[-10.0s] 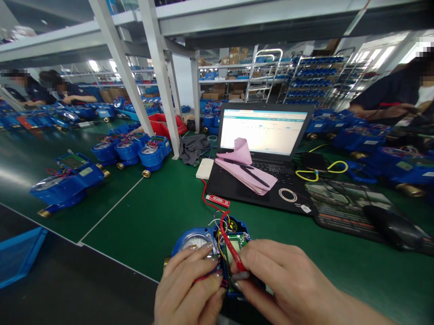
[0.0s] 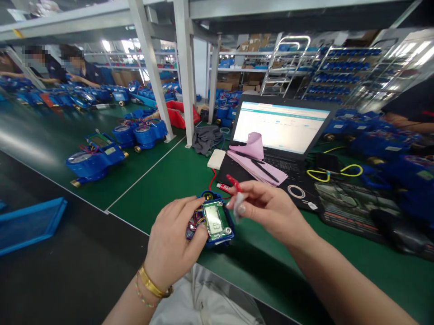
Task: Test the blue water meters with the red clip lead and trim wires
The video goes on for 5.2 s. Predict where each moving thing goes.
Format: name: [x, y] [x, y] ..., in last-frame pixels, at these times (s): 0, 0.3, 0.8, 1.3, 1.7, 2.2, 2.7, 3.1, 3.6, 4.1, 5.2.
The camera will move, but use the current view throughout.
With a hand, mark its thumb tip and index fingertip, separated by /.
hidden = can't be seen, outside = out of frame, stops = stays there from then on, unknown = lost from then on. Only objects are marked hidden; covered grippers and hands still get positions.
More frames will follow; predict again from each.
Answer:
red clip lead: [232, 183] [234, 204] [226, 209] [226, 210] [223, 213] [220, 217] [218, 218] [217, 217] [217, 217] [217, 216] [217, 213]
right hand: [235, 206]/[232, 194] [222, 229]/[224, 226] [220, 232]/[217, 230] [219, 230]/[217, 230] [217, 232]/[214, 230] [217, 236]/[214, 235] [217, 234]/[212, 232] [217, 234]/[212, 233] [216, 237]/[212, 234] [217, 235]/[210, 232] [219, 236]/[214, 234]

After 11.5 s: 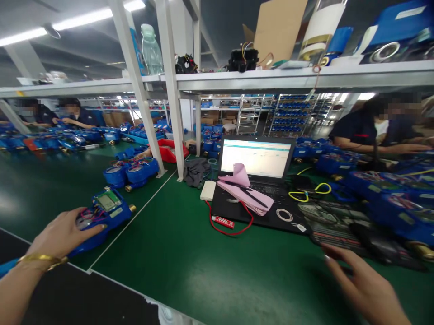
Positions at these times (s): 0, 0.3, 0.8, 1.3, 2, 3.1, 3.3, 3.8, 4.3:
red clip lead: [241, 230] [238, 231] [247, 214] [233, 232] [222, 249] [212, 253] [207, 255] [214, 247] [220, 245]
blue water meter: [100, 219] [150, 251] [206, 267] [204, 268] [201, 267] [202, 265] [200, 264] [202, 264] [202, 267]
left hand: [103, 217]/[89, 210] [146, 264]/[139, 233] [209, 306]/[197, 233] [213, 294]/[206, 238] [213, 291]/[205, 240] [208, 286]/[205, 241] [206, 282]/[204, 240] [204, 288]/[205, 240] [210, 293]/[205, 241]
right hand: [327, 252]/[322, 246] [237, 204]/[239, 200] [240, 200]/[238, 201] [232, 269]/[230, 263] [218, 274]/[215, 276] [216, 279]/[215, 283] [217, 282]/[215, 286] [217, 275]/[214, 275] [217, 276]/[216, 277]

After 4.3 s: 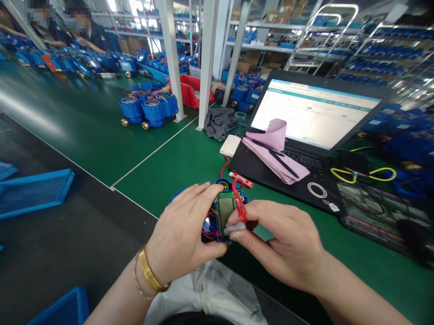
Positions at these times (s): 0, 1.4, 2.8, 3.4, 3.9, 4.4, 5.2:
red clip lead: [238, 199] [223, 207] stops
right hand: [234, 229]/[233, 229] [235, 234]/[230, 244] [232, 237]/[230, 244] [231, 237]/[231, 244] [231, 237]/[231, 244] stops

